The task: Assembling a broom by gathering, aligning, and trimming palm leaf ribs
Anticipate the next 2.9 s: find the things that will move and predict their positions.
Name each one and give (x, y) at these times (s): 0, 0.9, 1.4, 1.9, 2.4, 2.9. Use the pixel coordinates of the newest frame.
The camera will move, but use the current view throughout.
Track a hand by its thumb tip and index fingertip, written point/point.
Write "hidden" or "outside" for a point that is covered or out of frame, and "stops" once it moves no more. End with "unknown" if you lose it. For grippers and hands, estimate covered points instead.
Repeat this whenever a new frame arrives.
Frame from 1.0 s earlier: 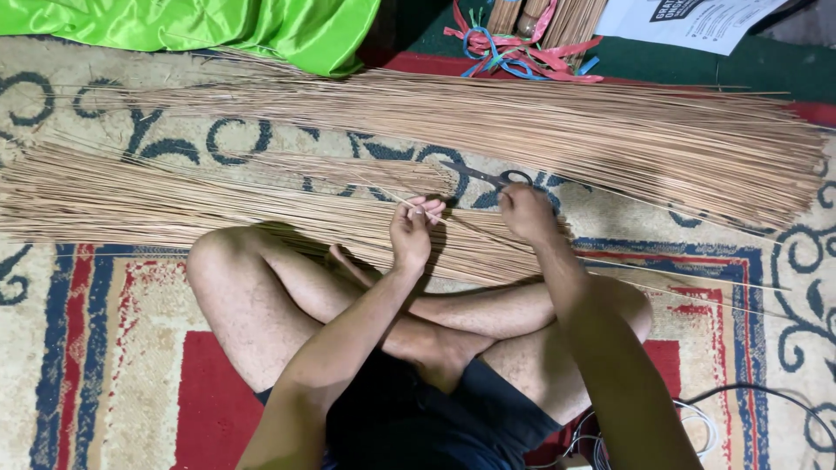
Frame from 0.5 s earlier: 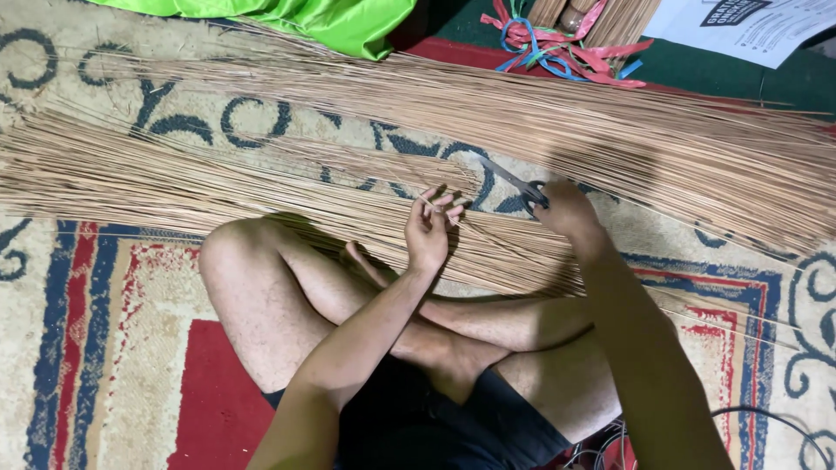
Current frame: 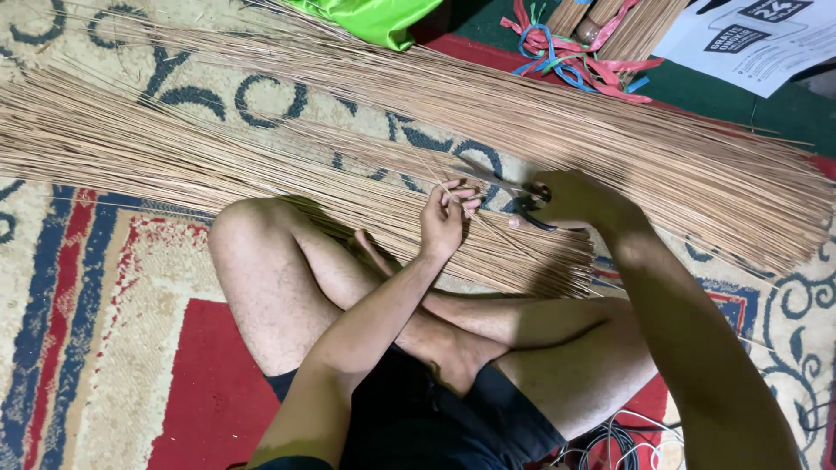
black-handled metal scissors: (509, 189) (474, 176) (473, 175) (472, 174) stops
right hand: (519, 223)/(528, 204) (492, 194)/(511, 184) (493, 195)/(513, 188) (493, 195)/(513, 188) (488, 192)/(505, 185) (490, 192)/(512, 186)

